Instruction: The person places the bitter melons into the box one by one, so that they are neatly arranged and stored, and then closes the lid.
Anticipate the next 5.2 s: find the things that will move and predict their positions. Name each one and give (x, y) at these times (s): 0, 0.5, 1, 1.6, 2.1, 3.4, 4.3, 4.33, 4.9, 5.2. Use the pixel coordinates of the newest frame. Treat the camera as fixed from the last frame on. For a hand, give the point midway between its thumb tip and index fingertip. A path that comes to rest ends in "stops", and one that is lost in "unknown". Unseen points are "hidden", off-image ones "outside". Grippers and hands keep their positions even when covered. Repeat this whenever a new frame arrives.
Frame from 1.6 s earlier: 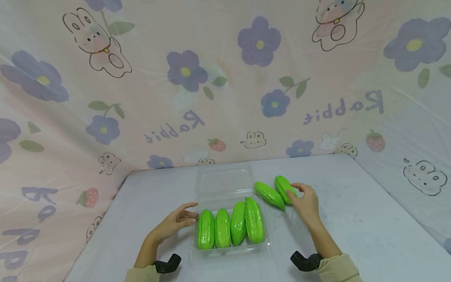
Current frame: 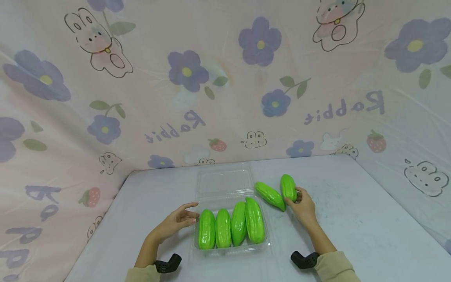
green bitter melon: (288, 189) (288, 188) (288, 189) (287, 189) (288, 189) (288, 190) (281, 194) (280, 194) (273, 199) (271, 202)
right hand: (294, 194) (295, 191) (294, 189) (293, 190) (295, 189) (294, 192) (287, 195) (286, 195) (279, 200) (277, 202)

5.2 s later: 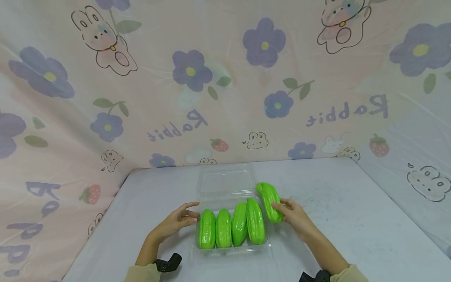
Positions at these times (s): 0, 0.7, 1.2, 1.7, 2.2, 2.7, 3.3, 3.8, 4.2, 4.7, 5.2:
green bitter melon: (272, 203) (268, 205) (262, 205) (255, 205) (249, 206) (244, 207) (236, 209) (229, 214) (227, 215) (222, 216) (221, 216)
right hand: (278, 204) (274, 205) (269, 204) (263, 204) (255, 204) (250, 206) (241, 209) (234, 213) (231, 215) (226, 216) (223, 215)

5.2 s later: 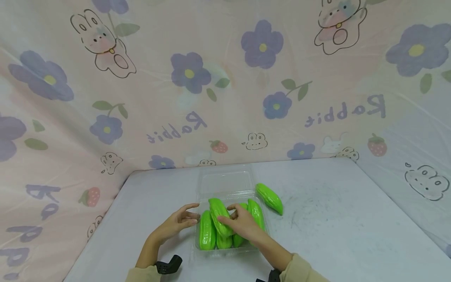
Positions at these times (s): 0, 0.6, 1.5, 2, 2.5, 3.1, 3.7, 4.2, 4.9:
green bitter melon: (221, 217) (217, 221) (213, 224) stops
right hand: (223, 216) (219, 219) (218, 226) (226, 229) (239, 228) (251, 216) (259, 209) (267, 203) (277, 199)

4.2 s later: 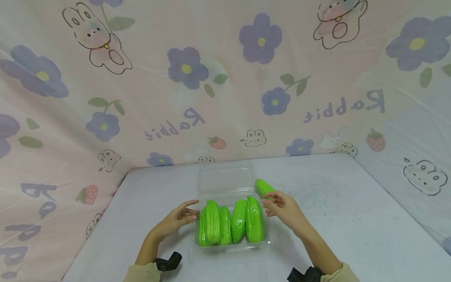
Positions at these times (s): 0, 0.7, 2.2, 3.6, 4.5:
right hand: (266, 200) (276, 195) (285, 198) (281, 206) (283, 206)

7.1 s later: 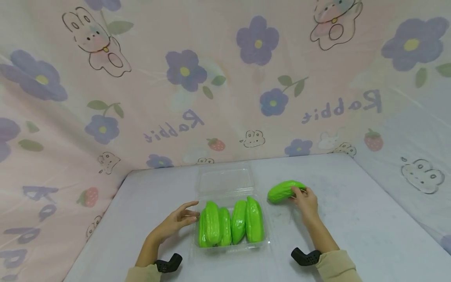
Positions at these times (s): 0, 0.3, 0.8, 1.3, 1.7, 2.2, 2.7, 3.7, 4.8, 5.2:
green bitter melon: (285, 191) (285, 195) (288, 195) (285, 191) (281, 192) (276, 192) (273, 192) (261, 197) (248, 201) (244, 203)
right hand: (298, 187) (299, 188) (302, 184) (297, 180) (293, 180) (288, 182) (284, 180) (269, 183) (255, 186) (250, 188)

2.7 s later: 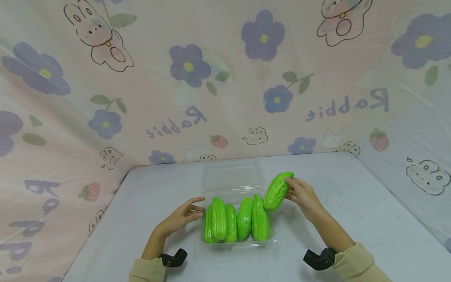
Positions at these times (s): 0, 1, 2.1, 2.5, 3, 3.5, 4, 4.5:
green bitter melon: (276, 191) (263, 196) (250, 200) (247, 201) (243, 204) (238, 206) (239, 213) (239, 217)
right hand: (288, 180) (272, 182) (258, 185) (253, 186) (248, 189) (241, 194) (240, 202) (239, 199)

